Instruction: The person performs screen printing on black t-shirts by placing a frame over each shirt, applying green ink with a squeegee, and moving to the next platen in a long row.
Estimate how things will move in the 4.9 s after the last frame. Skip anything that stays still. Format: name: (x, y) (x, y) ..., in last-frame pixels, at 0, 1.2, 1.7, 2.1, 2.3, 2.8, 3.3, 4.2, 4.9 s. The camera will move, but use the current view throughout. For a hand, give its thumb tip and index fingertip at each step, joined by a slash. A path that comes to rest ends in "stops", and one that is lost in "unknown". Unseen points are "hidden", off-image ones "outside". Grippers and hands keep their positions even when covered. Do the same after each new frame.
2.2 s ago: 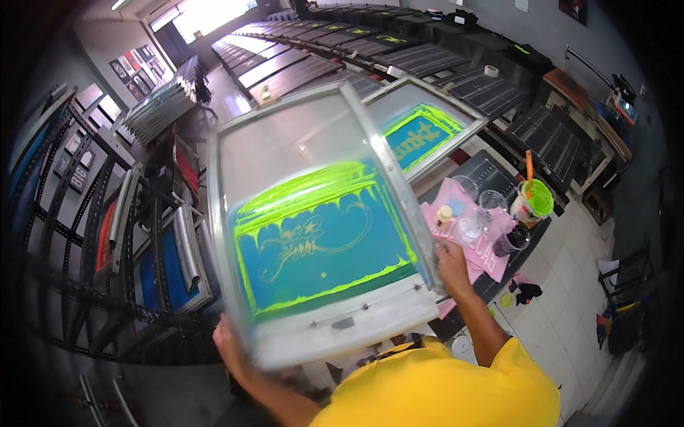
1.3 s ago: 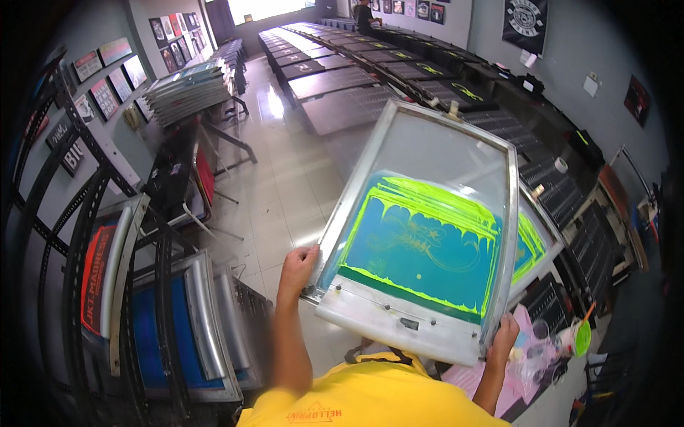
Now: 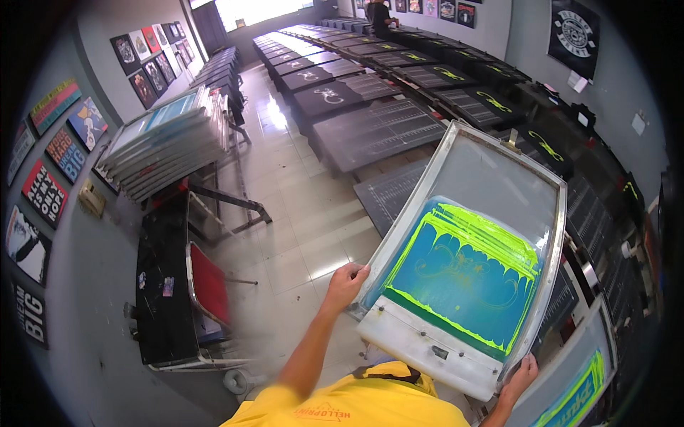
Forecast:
aluminium printing screen with green ink: (472, 254) (356, 116) (360, 104) (354, 100) (350, 101) (345, 105) stops
aluminium squeegee with green blade: (430, 349) (322, 162) (324, 140) (316, 134) stops
left hand: (367, 268)/(364, 270) (297, 122)/(297, 129) (310, 104)/(310, 111) (307, 102)/(307, 108) (307, 101)/(304, 107) (308, 105)/(303, 110) (312, 105)/(309, 111) stops
right hand: (526, 358)/(524, 351) (393, 180)/(399, 181) (382, 161)/(388, 164) (364, 154)/(370, 157) (354, 157)/(359, 157) (345, 155)/(350, 157) (351, 153)/(356, 156) stops

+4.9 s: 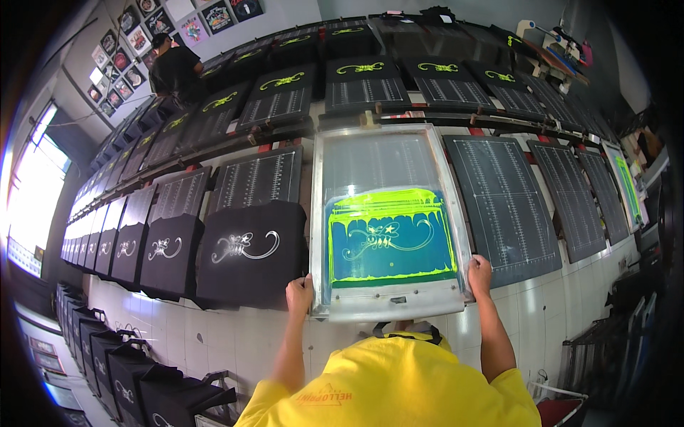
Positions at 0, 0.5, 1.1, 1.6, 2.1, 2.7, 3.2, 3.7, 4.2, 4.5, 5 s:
aluminium squeegee with green blade: (395, 300) (394, 299) (394, 241) (389, 203) (386, 207) (387, 202) (396, 280) (395, 300) stops
left hand: (309, 275)/(306, 286) (372, 327)/(370, 336) (393, 316)/(396, 331) (391, 318)/(391, 335) (389, 318)/(394, 332) (392, 318)/(391, 332) (392, 316)/(390, 331) (394, 327)/(397, 324) (324, 295)/(327, 292) (305, 289)/(304, 285) (304, 288)/(302, 282)
right hand: (471, 259)/(472, 256) (421, 317)/(408, 296) (416, 250)/(411, 237) (406, 209)/(402, 199) (404, 211)/(402, 203) (404, 207)/(404, 200) (415, 287)/(412, 275) (407, 321)/(408, 295) (471, 265)/(474, 258) stops

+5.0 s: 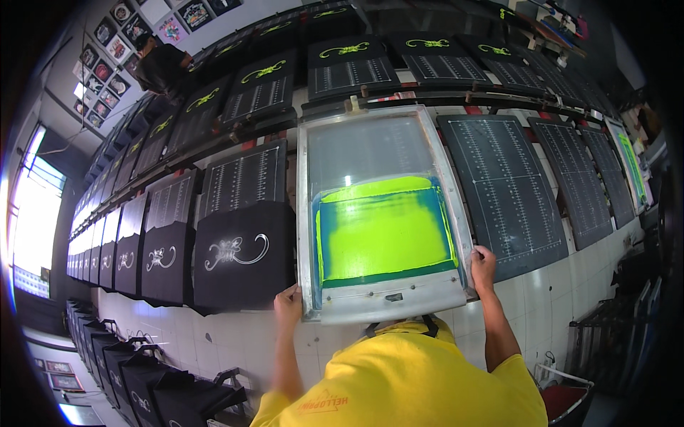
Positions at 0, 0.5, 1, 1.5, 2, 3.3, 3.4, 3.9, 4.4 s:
aluminium squeegee with green blade: (391, 298) (390, 297) (392, 296) (391, 297) (386, 269) (379, 225) (382, 246) (385, 261) (380, 210)
left hand: (298, 289)/(297, 282) (299, 287)/(298, 281) (301, 285)/(298, 282) (331, 327)/(336, 305) (324, 286)/(330, 274) (316, 236)/(323, 225) (318, 257)/(325, 244) (323, 277)/(331, 261) (319, 222)/(323, 214)
right hand: (473, 252)/(473, 248) (472, 251)/(472, 247) (473, 248)/(472, 246) (453, 306)/(443, 284) (451, 267)/(451, 257) (444, 221)/(440, 213) (448, 243)/(443, 233) (449, 262)/(443, 253) (442, 206)/(439, 200)

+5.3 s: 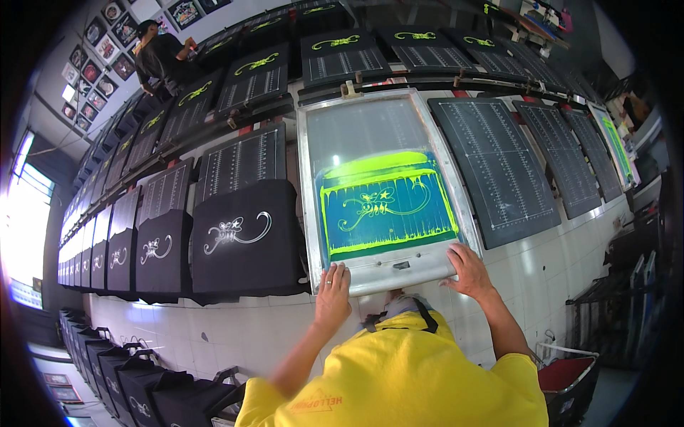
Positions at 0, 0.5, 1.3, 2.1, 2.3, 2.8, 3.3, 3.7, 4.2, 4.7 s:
aluminium printing screen with green ink: (378, 186) (378, 186) (379, 185) (257, 213) (248, 216) (245, 210) (242, 212) (241, 211) (232, 218) (228, 213)
aluminium squeegee with green blade: (398, 268) (397, 270) (400, 275) (275, 298) (264, 295) (261, 287) (258, 289) (254, 288) (241, 290) (240, 279)
left hand: (343, 296)/(346, 270) (312, 270)/(308, 266) (304, 261)/(307, 261) (205, 282)/(209, 281) (200, 279)/(204, 279) (197, 270)/(202, 271) (197, 272)/(201, 273) (196, 273)/(199, 272) (224, 317)/(229, 323) (244, 302)/(257, 314)
right hand: (446, 281)/(450, 256) (474, 227)/(472, 224) (477, 221)/(473, 226) (359, 248)/(361, 258) (344, 248)/(346, 256) (338, 243)/(340, 250) (335, 246)/(336, 252) (327, 241)/(332, 246) (261, 309)/(249, 289) (258, 287)/(252, 277)

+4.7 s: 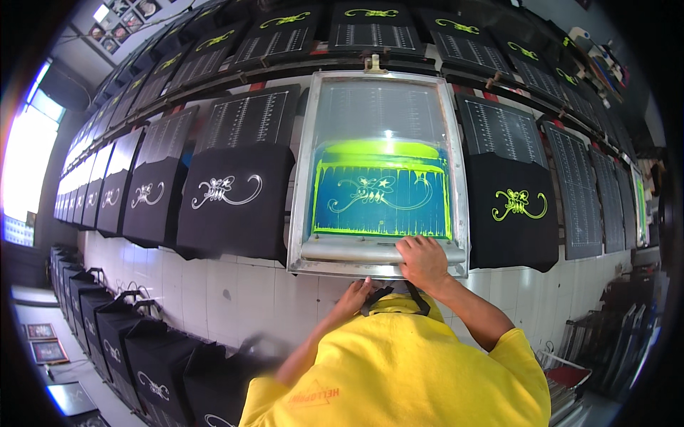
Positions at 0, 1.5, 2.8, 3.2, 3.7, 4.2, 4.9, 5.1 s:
aluminium squeegee with green blade: (381, 251) (381, 246) (381, 261) (382, 259) (383, 259) (385, 231) (384, 207) (385, 178)
left hand: (370, 278)/(372, 291) (384, 282)/(384, 284) (286, 244)/(284, 237) (287, 242)/(284, 237) (314, 274)/(333, 254) (316, 232)/(323, 223) (319, 209)/(327, 197) (322, 179)/(328, 171)
right hand: (404, 263)/(403, 251) (405, 261)/(408, 248) (468, 235)/(467, 231) (467, 234)/(467, 229) (442, 288)/(436, 257) (450, 242)/(453, 232) (446, 216)/(444, 207) (444, 187)/(444, 181)

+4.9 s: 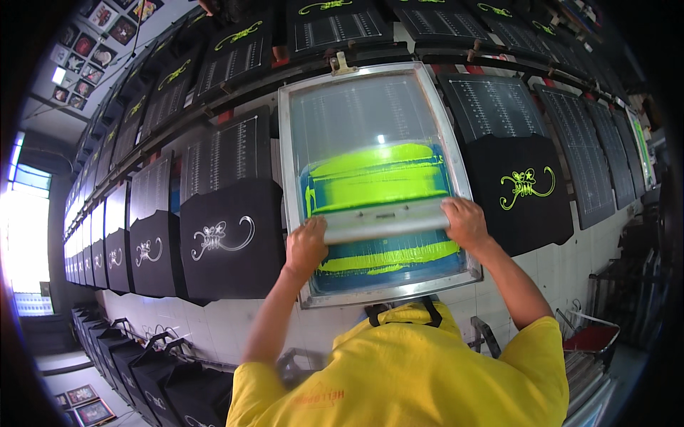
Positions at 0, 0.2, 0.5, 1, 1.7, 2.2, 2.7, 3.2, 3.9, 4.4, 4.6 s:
aluminium printing screen with green ink: (370, 177) (370, 177) (370, 177) (370, 177) (370, 177) (370, 177) (370, 177) (372, 181) (372, 180) (271, 205) (247, 213)
aluminium squeegee with green blade: (384, 221) (379, 189) (385, 213) (392, 272) (377, 182) (390, 271) (390, 279) (390, 277) (394, 284) (295, 309) (267, 305)
left hand: (317, 236)/(323, 222) (313, 204)/(318, 194) (313, 229)/(320, 214) (325, 288)/(332, 274) (309, 201)/(313, 190) (322, 291)/(328, 273) (331, 306)/(336, 281) (294, 267)/(295, 265) (291, 268)/(293, 265) (214, 284)/(219, 284) (195, 285)/(199, 284)
right hand: (451, 215)/(448, 207) (444, 183)/(443, 177) (454, 210)/(452, 202) (461, 268)/(456, 259) (443, 179)/(440, 172) (457, 269)/(455, 261) (443, 291)/(448, 271) (478, 225)/(475, 226) (484, 226)/(482, 236) (392, 255)/(392, 269) (354, 258)/(356, 269)

